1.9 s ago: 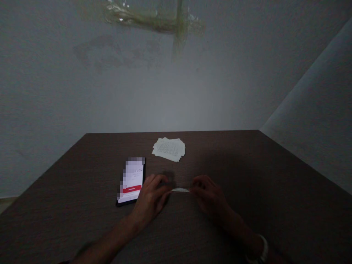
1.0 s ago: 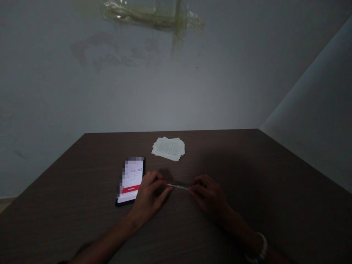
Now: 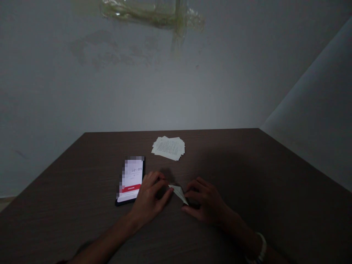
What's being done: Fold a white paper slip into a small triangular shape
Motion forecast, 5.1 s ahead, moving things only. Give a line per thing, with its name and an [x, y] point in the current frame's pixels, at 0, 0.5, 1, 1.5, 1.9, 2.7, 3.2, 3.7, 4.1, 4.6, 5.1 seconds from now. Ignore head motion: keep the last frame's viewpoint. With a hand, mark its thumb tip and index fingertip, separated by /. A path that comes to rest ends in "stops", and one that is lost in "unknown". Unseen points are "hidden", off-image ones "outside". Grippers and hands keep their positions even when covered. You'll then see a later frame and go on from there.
left hand: [171, 188]/[170, 188] [171, 190]/[171, 189] [171, 190]/[172, 188] [172, 194]/[173, 190] [172, 193]/[175, 192] [172, 200]/[178, 197] [171, 200]/[179, 198] [176, 199]/[177, 200] [175, 199]/[179, 195] [175, 198]/[176, 201] [175, 199]/[174, 203]
right hand: [183, 209]/[185, 200] [186, 200]/[185, 201] [183, 198]/[184, 200] [181, 199]/[182, 201] [184, 194]/[180, 190] [188, 196]/[182, 194] [190, 197]/[183, 194] [184, 195]/[184, 196] [184, 197]/[178, 189] [184, 197]/[180, 191] [184, 198]/[185, 199]

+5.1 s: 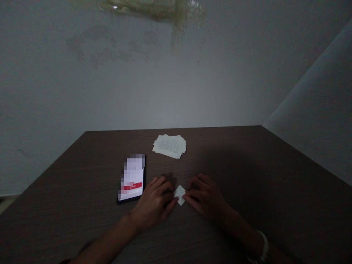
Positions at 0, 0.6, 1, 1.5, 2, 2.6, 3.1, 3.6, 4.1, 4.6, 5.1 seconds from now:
left hand: [176, 197]/[175, 201] [175, 196]/[174, 201] [174, 196]/[174, 200] [177, 207]/[180, 198] [179, 203]/[180, 203] [177, 201]/[177, 202] [176, 199]/[174, 203] [176, 196]/[174, 201] [177, 193]/[172, 198] stops
right hand: [185, 196]/[186, 197] [183, 197]/[187, 196] [183, 202]/[187, 195] [185, 206]/[185, 197] [187, 200]/[187, 197] [188, 198]/[188, 199] [188, 198]/[188, 198] [189, 195]/[189, 196] [188, 192]/[188, 193] stops

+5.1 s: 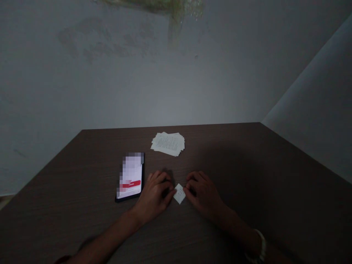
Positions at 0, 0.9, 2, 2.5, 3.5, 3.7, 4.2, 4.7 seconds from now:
left hand: [175, 190]/[173, 194] [175, 196]/[176, 196] [174, 196]/[176, 201] [177, 194]/[173, 197] [176, 192]/[176, 194] [178, 192]/[176, 194] [178, 192]/[176, 193] [172, 192]/[177, 191]

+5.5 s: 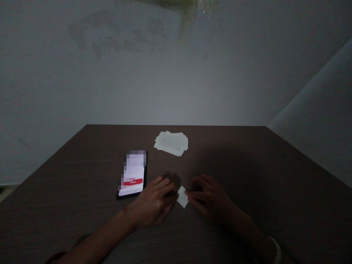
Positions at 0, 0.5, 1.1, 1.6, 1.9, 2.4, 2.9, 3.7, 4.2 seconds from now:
left hand: [173, 202]/[180, 199] [174, 208]/[186, 202] [175, 206]/[185, 202] [174, 207]/[184, 206] [174, 207]/[182, 204] [174, 208]/[181, 204] [174, 208]/[184, 202] [174, 207]/[185, 196] [174, 208]/[186, 201]
right hand: [191, 198]/[184, 194] [195, 201]/[189, 199] [195, 201]/[190, 199] [192, 203]/[183, 197] [192, 204]/[182, 198] [190, 203]/[184, 197] [191, 199]/[187, 197] [192, 194]/[190, 197] [187, 190]/[191, 194]

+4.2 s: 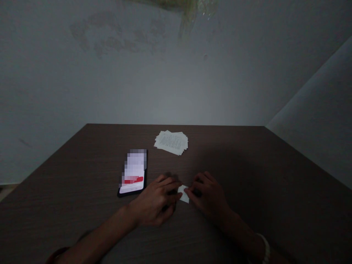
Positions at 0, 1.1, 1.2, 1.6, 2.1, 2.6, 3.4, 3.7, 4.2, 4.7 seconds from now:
left hand: [175, 206]/[186, 199] [175, 191]/[180, 192] [175, 192]/[178, 195] [174, 193]/[180, 193] [177, 199]/[178, 199] [176, 199]/[180, 197] [175, 194]/[175, 196] [176, 192]/[174, 196] [178, 195]/[180, 192] [177, 194]/[177, 198]
right hand: [188, 188]/[192, 192] [190, 185]/[191, 188] [190, 187]/[190, 189] [191, 190]/[186, 192] [193, 195]/[183, 192] [194, 196]/[182, 193] [192, 195]/[187, 192] [185, 194]/[188, 192] [186, 192]/[187, 192] [186, 193]/[187, 195]

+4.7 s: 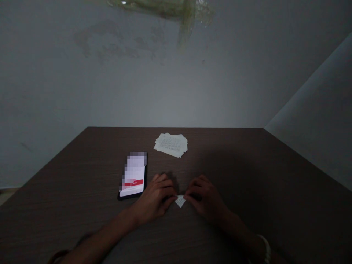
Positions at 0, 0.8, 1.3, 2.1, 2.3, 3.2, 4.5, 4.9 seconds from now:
left hand: [177, 197]/[176, 201] [178, 200]/[175, 202] [176, 201]/[175, 203] [178, 200]/[178, 201] [179, 200]/[178, 201] [179, 200]/[180, 208] [178, 192]/[178, 197] [176, 192]/[176, 197]
right hand: [186, 196]/[187, 197] [192, 198]/[186, 198] [185, 200]/[187, 198] [184, 201]/[184, 199] [185, 199]/[185, 200] [184, 201]/[184, 205] [193, 193]/[193, 196] [190, 191]/[191, 194]

